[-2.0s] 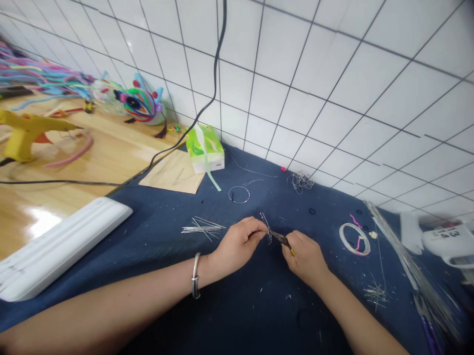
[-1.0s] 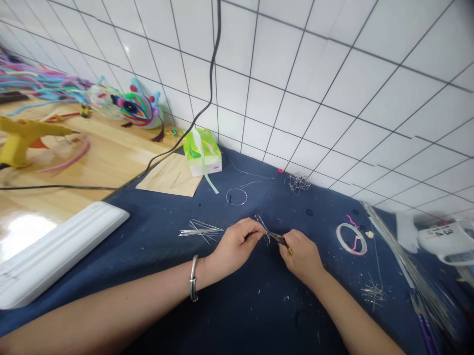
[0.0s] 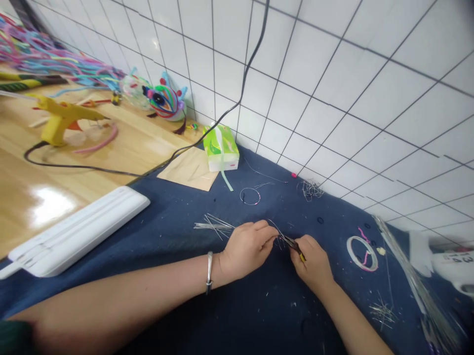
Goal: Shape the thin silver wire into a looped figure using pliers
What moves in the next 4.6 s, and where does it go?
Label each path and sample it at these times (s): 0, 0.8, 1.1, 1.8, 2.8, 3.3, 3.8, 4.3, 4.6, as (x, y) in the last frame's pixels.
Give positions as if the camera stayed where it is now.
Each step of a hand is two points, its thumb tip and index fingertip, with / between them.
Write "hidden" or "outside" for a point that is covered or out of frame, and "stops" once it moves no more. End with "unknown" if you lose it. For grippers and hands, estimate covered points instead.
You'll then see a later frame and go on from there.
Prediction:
left hand: (272, 237)/(278, 239) (273, 236)/(279, 241) (275, 238)/(278, 242) (276, 239)/(278, 242) (279, 239)/(280, 243) (279, 239)/(280, 243) stops

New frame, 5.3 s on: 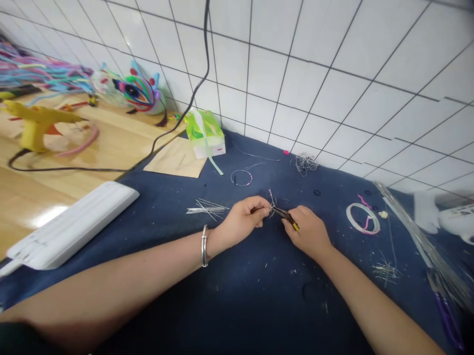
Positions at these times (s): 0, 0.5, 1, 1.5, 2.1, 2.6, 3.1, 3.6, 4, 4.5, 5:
yellow-handled pliers: (287, 217) (288, 215) (288, 216) (286, 216) (287, 218) (286, 218) (287, 217) (286, 218) (291, 214) (298, 209) (303, 209)
looped silver wire figure: (272, 206) (271, 202) (270, 203) (270, 204) (270, 204) (270, 205) (270, 205) (270, 203) (269, 200) (283, 225) (279, 232)
left hand: (270, 209)/(271, 211) (266, 208)/(270, 209) (266, 208)/(270, 211) (268, 207)/(270, 211) (269, 208)/(271, 213) (269, 208)/(271, 211) (268, 209)/(272, 212) (269, 208)/(271, 212) (267, 205)/(269, 204) (277, 224)/(281, 228) (274, 222)/(274, 213)
right hand: (287, 220)/(290, 221) (287, 218)/(290, 219) (287, 217)/(290, 221) (285, 219)/(291, 223) (286, 219)/(292, 225) (286, 219)/(293, 224) (287, 219)/(293, 225) (287, 219)/(293, 225) (291, 216)/(295, 220) (295, 216)/(293, 196) (292, 216)/(285, 216)

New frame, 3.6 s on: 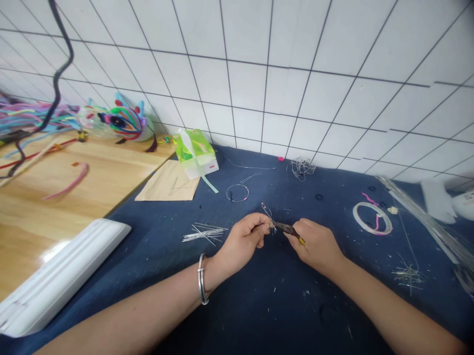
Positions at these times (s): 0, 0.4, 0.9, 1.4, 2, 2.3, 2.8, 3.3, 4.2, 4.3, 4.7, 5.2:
yellow-handled pliers: (290, 231) (294, 226) (301, 221) (306, 220) stops
looped silver wire figure: (270, 219) (268, 216) (285, 245) (283, 252) (286, 255) (288, 253) (288, 249) (282, 250) (282, 268) (284, 269) (290, 267) (285, 264)
left hand: (269, 225)/(272, 230) (266, 223)/(268, 221) (279, 246)/(284, 248) (275, 242)/(275, 231) (268, 233)/(279, 238) (264, 229)/(274, 233) (278, 238)/(277, 219) (278, 241)/(282, 241) (283, 249)/(285, 253) (284, 251)/(285, 255) (286, 249)/(288, 250) (281, 248)/(283, 250)
right hand: (290, 234)/(298, 238) (294, 230)/(300, 232) (298, 232)/(293, 209) (294, 232)/(288, 232) (284, 247)/(283, 239) (285, 243)/(284, 243) (289, 235)/(288, 237) (289, 240)/(285, 243) (294, 241)/(289, 236) (293, 240)/(289, 242) (296, 235)/(294, 241) (295, 233)/(295, 242)

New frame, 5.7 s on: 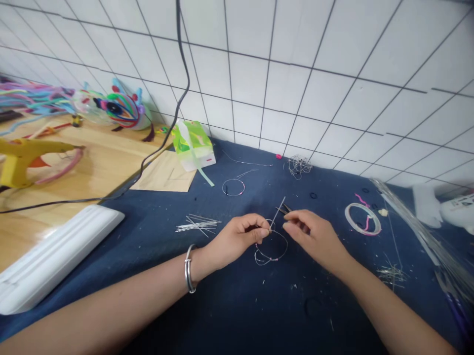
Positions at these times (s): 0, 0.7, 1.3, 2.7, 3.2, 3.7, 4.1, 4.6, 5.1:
yellow-handled pliers: (295, 218) (302, 210) (293, 225) (294, 217) (293, 224) (294, 228) stops
looped silver wire figure: (270, 246) (256, 223) (259, 225) (261, 232) (261, 240) (259, 244) stops
left hand: (268, 231)/(269, 233) (252, 212)/(256, 211) (255, 217)/(261, 212) (257, 222)/(263, 214) (257, 228)/(262, 219) (260, 229)/(262, 220) (260, 229)/(262, 222) stops
right hand: (287, 227)/(285, 221) (297, 216)/(297, 206) (289, 231)/(291, 222) (295, 223)/(293, 218) (292, 230)/(288, 224) (292, 234)/(288, 230) stops

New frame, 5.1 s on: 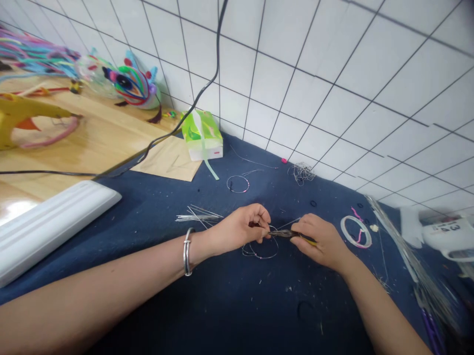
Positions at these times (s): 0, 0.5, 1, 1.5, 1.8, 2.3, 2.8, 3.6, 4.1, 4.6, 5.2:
yellow-handled pliers: (295, 235) (293, 230) (296, 227) (292, 223) (293, 226) (292, 222) stops
looped silver wire figure: (262, 245) (266, 234) (269, 232) (274, 229) (276, 240) (282, 247) (279, 240) (278, 246) (274, 247) (266, 257) (262, 240)
left hand: (267, 232)/(268, 225) (269, 227)/(270, 219) (270, 224)/(272, 225) (271, 229)/(276, 232) (275, 239)/(278, 242) (278, 245)/(279, 248) (276, 236)/(276, 239) (278, 230)/(282, 238) (278, 235)/(279, 235) (277, 245)/(275, 246) (267, 222)/(266, 227)
right hand: (296, 240)/(292, 234) (295, 235)/(292, 232) (298, 232)/(295, 227) (293, 228)/(292, 219) (295, 239)/(288, 221) (293, 244)/(287, 246) (296, 236)/(289, 234) (287, 237)/(288, 240) (293, 231)/(289, 232) (295, 235)/(292, 235) (267, 263)/(278, 230)

